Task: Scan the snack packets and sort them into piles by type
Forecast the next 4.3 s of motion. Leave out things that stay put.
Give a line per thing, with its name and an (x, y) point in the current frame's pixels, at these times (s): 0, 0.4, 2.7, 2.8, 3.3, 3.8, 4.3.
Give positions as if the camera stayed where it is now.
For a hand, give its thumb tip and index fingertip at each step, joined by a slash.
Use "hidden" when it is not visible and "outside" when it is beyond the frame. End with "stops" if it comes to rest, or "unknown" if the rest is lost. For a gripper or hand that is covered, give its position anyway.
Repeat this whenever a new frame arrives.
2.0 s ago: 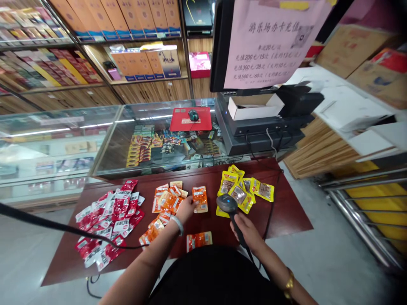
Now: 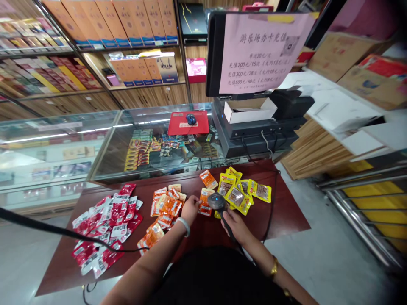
handheld barcode scanner: (219, 205) (219, 203) (205, 216) (204, 216) (208, 213) (211, 212) (191, 223)
orange snack packet: (206, 202) (210, 194) (208, 197) (208, 197) hidden hidden hidden
orange snack packet: hidden hidden (152, 202) (165, 199) (199, 192) (210, 192) (211, 189)
left hand: (199, 201)/(198, 204) (205, 197)/(205, 197) (158, 202)/(159, 210) unknown
right hand: (223, 212)/(222, 217) (224, 209)/(223, 216) (210, 222)/(208, 225) (210, 223)/(207, 226) (216, 219)/(215, 225) (216, 219)/(219, 226) (196, 230)/(196, 231)

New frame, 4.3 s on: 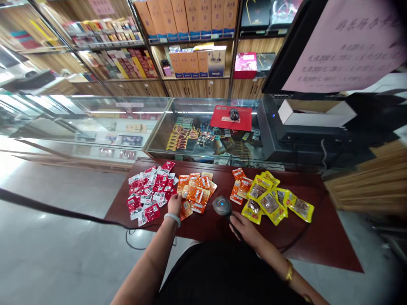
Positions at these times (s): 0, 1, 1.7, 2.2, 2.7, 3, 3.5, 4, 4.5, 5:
handheld barcode scanner: (224, 209) (244, 208) (233, 207) (237, 203) (242, 203) (235, 203) (235, 203) (239, 205) (243, 205) (234, 206)
orange snack packet: (184, 208) hidden (230, 196) hidden hidden hidden hidden hidden hidden hidden
orange snack packet: hidden (204, 198) (195, 204) (223, 197) (236, 200) (229, 202) (229, 202) (229, 202) hidden hidden
orange snack packet: hidden hidden hidden hidden (195, 183) (195, 183) (194, 179) (222, 182) (239, 188) (241, 189)
right hand: (230, 217)/(226, 218) (251, 215)/(248, 221) (239, 214)/(236, 218) (244, 211)/(240, 216) (248, 210)/(246, 219) (240, 209)/(237, 215) (240, 209)/(237, 214) (246, 213)/(241, 217) (249, 213)/(246, 219) (240, 212)/(236, 216)

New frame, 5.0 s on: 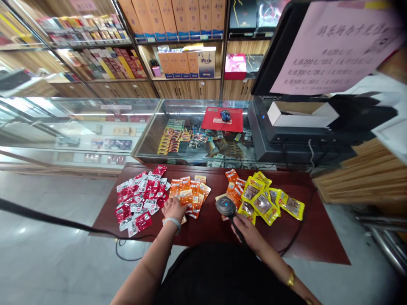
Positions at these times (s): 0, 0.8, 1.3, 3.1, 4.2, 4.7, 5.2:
orange snack packet: (184, 202) (193, 194) (215, 202) hidden hidden hidden hidden
orange snack packet: hidden (207, 193) (207, 193) (223, 189) (228, 185) (228, 185) hidden
orange snack packet: hidden hidden hidden hidden (200, 204) (210, 204) (220, 192)
left hand: (188, 203)/(178, 200) (194, 197)/(193, 199) (210, 198)/(208, 199) (218, 187)/(216, 192) (198, 206)/(201, 194) (207, 197)/(205, 197) (214, 188)/(213, 190)

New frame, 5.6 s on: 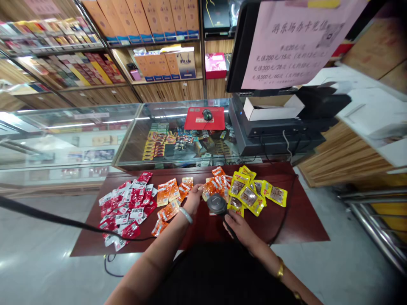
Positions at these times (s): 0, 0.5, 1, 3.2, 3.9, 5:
handheld barcode scanner: (219, 208) (220, 207) (219, 207) (200, 198) (203, 197) (220, 194)
orange snack packet: hidden hidden hidden (185, 187) (193, 185) (215, 203)
left hand: (206, 187)/(207, 187) (185, 192)/(179, 183) (182, 194)/(180, 191) (189, 190)/(181, 187) (193, 191)/(186, 186) (212, 195)/(214, 191)
right hand: (225, 215)/(224, 220) (226, 214)/(226, 219) (224, 214)/(225, 219) (204, 203)/(206, 210) (207, 201)/(208, 208) (224, 198)/(225, 207)

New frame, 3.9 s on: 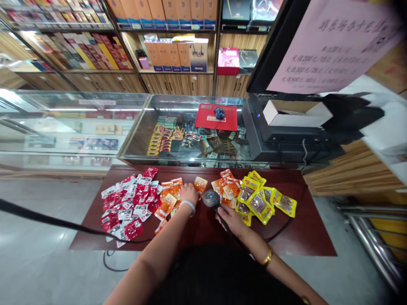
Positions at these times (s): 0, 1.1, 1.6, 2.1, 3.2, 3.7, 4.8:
handheld barcode scanner: (213, 202) (232, 200) (208, 211) (214, 210) (229, 209) (215, 214) (228, 221)
orange snack packet: (200, 186) (223, 207) hidden hidden hidden hidden hidden
orange snack packet: (167, 204) (167, 204) (162, 206) (185, 199) hidden (229, 204) hidden
orange snack packet: hidden (182, 206) (182, 206) (182, 206) (182, 206) (184, 206) (215, 204)
left hand: (199, 192)/(192, 187) (220, 199)/(222, 195) (169, 208)/(160, 205) (186, 201)/(180, 199) unknown
right hand: (218, 207)/(218, 213) (237, 205)/(236, 214) (213, 219)/(215, 224) (220, 217)/(217, 221) (234, 216)/(234, 223) (220, 221)/(219, 225) (234, 228)/(230, 231)

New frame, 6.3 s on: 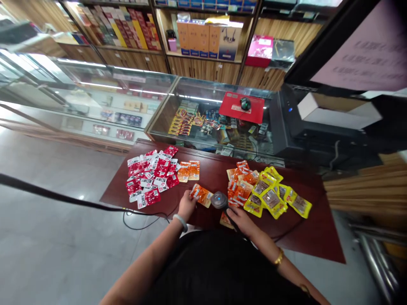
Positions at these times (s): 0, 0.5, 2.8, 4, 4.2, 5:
handheld barcode scanner: (221, 203) (237, 202) (235, 196) (228, 194) (231, 195) (252, 201)
orange snack packet: (202, 196) (217, 189) hidden hidden hidden hidden
orange snack packet: (194, 170) (194, 170) (231, 204) (224, 204) (224, 204) hidden
orange snack packet: (183, 172) (183, 172) (183, 172) (209, 181) (210, 177) (230, 199)
left hand: (198, 197)/(194, 195) (211, 190)/(208, 188) (228, 194)/(225, 191) (204, 183)/(201, 181) (210, 181)/(209, 179) (236, 192)/(237, 190)
right hand: (226, 209)/(225, 213) (243, 207)/(239, 213) (242, 200)/(234, 202) (234, 198)/(228, 199) (237, 200)/(230, 201) (259, 206)/(254, 213)

